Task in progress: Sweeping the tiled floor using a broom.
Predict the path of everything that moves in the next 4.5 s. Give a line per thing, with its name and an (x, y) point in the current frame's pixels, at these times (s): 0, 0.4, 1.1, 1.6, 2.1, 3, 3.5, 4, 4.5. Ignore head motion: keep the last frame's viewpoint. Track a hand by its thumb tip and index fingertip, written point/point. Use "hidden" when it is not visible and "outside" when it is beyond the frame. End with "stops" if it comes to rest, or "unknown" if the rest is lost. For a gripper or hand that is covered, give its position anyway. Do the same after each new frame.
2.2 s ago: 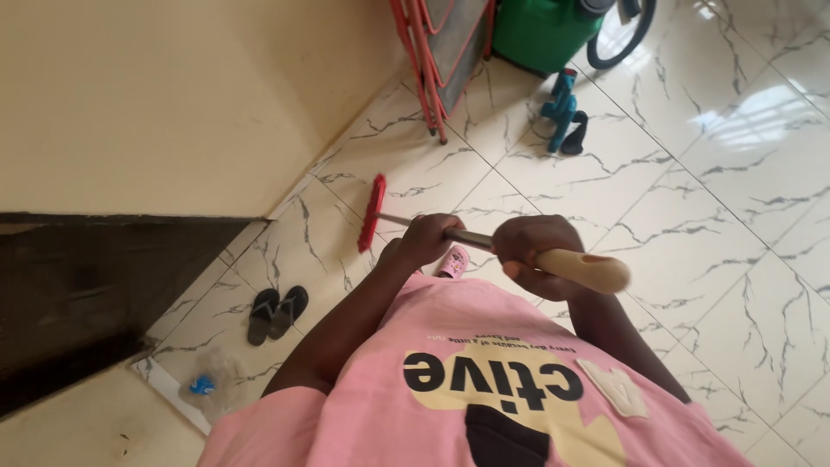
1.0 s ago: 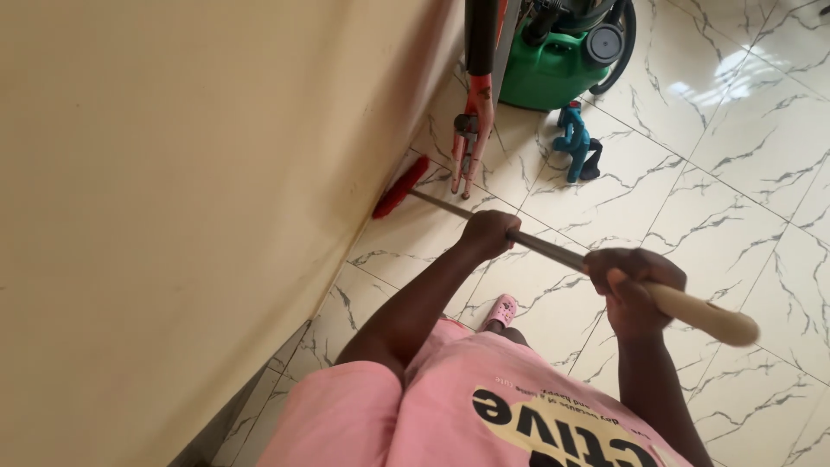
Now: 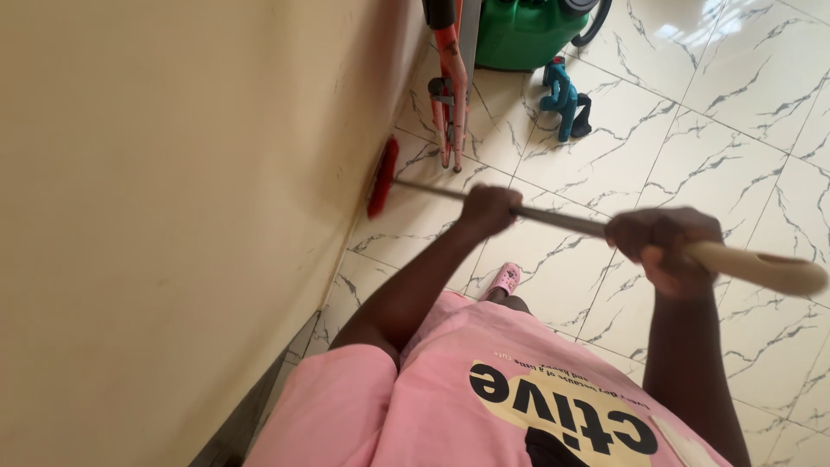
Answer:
red broom with metal handle: (532, 213) (516, 205) (500, 199) (516, 243) (571, 296) (673, 313) outside (778, 247) (794, 270)
left hand: (514, 213)/(512, 213) (496, 204)/(497, 205) (497, 202)/(490, 188) (510, 235)/(495, 237) (549, 294)/(539, 286) (619, 304)/(613, 306) (779, 322)/(759, 311) (705, 255)/(690, 242) (710, 276)/(713, 264)
right hand: (653, 253)/(677, 261) (591, 222)/(624, 233) (525, 243)/(552, 250) (571, 279)/(602, 285) (701, 368)/(717, 370) outside outside outside outside

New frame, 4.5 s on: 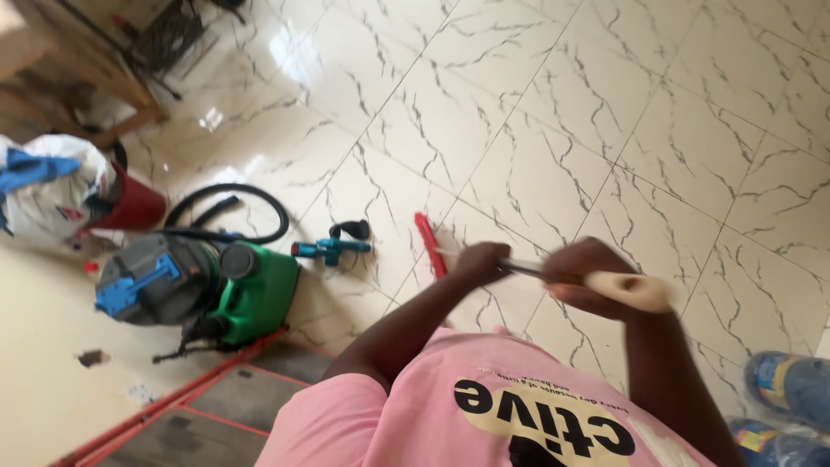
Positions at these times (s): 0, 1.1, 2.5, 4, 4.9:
red broom with metal handle: (516, 267) (691, 364) outside outside outside
left hand: (514, 270)/(503, 263) (646, 349)/(635, 334) outside outside outside
right hand: (555, 299)/(571, 294) (780, 466)/(789, 458) outside outside outside

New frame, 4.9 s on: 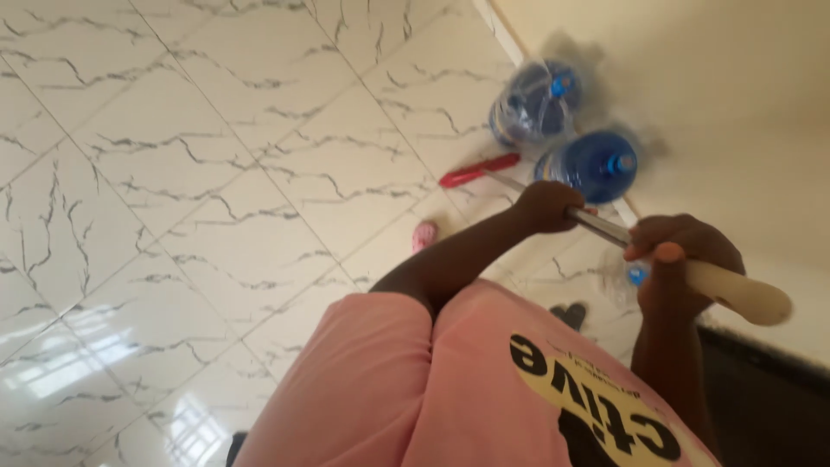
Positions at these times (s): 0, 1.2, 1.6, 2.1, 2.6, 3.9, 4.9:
red broom with metal handle: (586, 219) (451, 9) outside outside outside outside outside
left hand: (582, 220)/(573, 212) (438, 42)/(438, 40) outside outside outside outside outside
right hand: (662, 259)/(654, 253) outside outside outside outside outside outside

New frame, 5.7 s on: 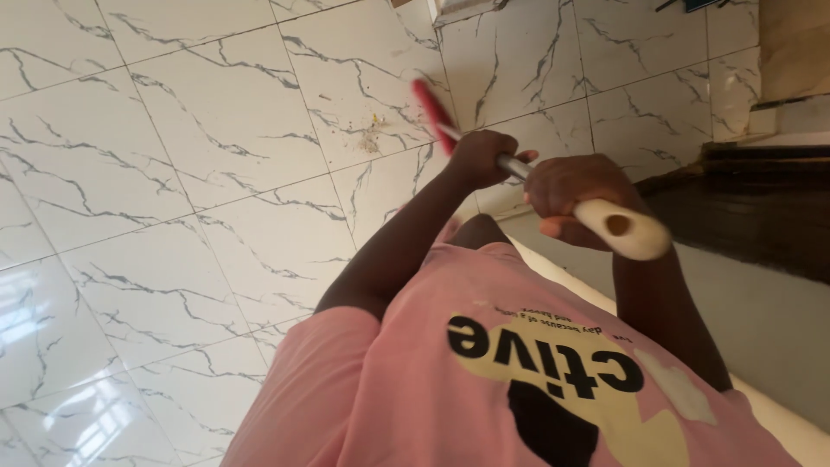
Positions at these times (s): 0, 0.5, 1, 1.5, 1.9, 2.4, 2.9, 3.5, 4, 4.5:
red broom with metal handle: (512, 165) (616, 117) (687, 48) (689, 34) outside outside outside outside outside outside
left hand: (534, 157)/(501, 163) (586, 123)/(556, 128) (630, 80)/(622, 68) (616, 79)/(613, 68) (649, 42)/(636, 39) (740, 34)/(735, 29) outside outside outside outside
right hand: (538, 232)/(577, 219) (785, 134)/(793, 138) outside outside outside outside outside outside outside outside

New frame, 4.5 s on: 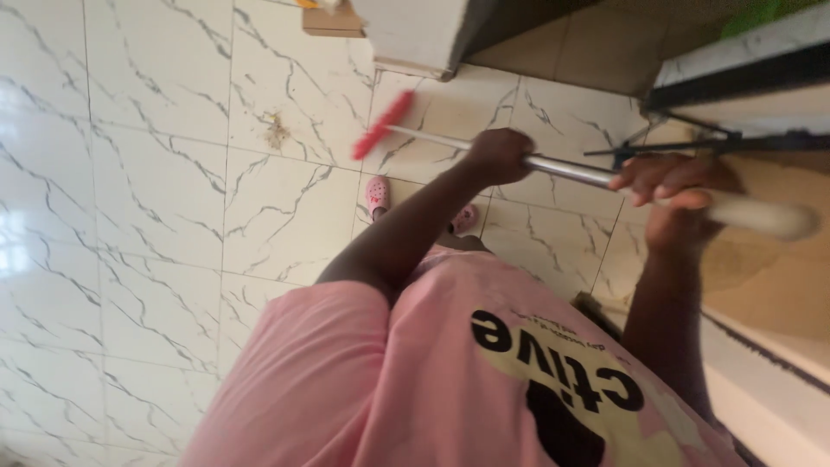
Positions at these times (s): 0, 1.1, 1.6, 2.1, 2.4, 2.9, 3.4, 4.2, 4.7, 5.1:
red broom with metal handle: (545, 165) (324, 178) (270, 153) (327, 146) (284, 119) (260, 103) (179, 45) outside outside outside
left hand: (531, 164)/(523, 159) (361, 167)/(358, 166) (308, 128)/(304, 138) (370, 141)/(365, 136) (317, 107)/(313, 103) (315, 88)/(311, 93) (233, 54)/(221, 44) (242, 47)/(182, 30) (221, 85)/(196, 76) (47, 32)/outside
right hand: (698, 198)/(665, 191) (313, 218)/(338, 196) (235, 205)/(267, 184) (322, 185)/(338, 155) (254, 163)/(279, 156) (183, 91)/(223, 99) (126, 34)/(159, 37) outside outside outside

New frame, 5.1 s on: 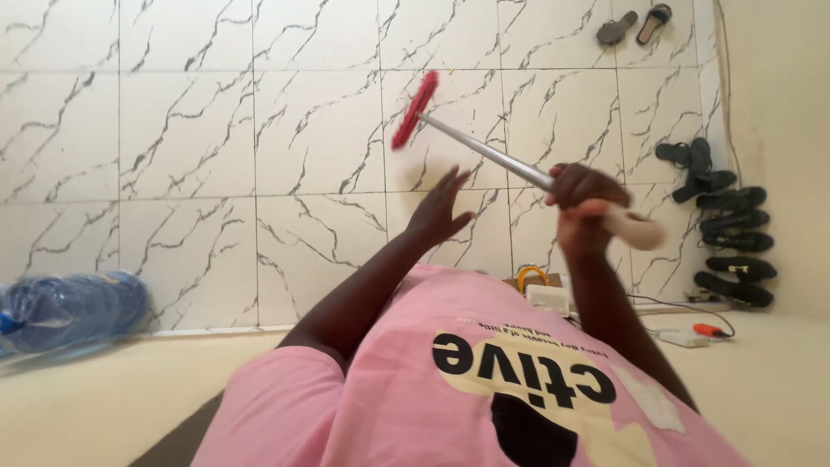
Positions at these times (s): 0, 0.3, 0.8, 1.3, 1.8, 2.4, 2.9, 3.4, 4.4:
red broom with metal handle: (503, 158) (462, 162) (465, 145) (481, 40) (461, 90) (364, 104) (265, 118) (172, 24) outside
left hand: (473, 217)/(466, 173) (453, 189)/(442, 173) (446, 178)/(446, 173) (466, 61)/(462, 62) (448, 111)/(452, 106) (356, 116)/(352, 117) (298, 128)/(305, 121) (227, 56)/(227, 45) outside
right hand: (593, 210)/(576, 215) (630, 88)/(595, 119) (506, 88)/(503, 98) outside (499, 34)/(504, 39) (408, 8)/(417, 19) (219, 71)/(234, 48) outside outside

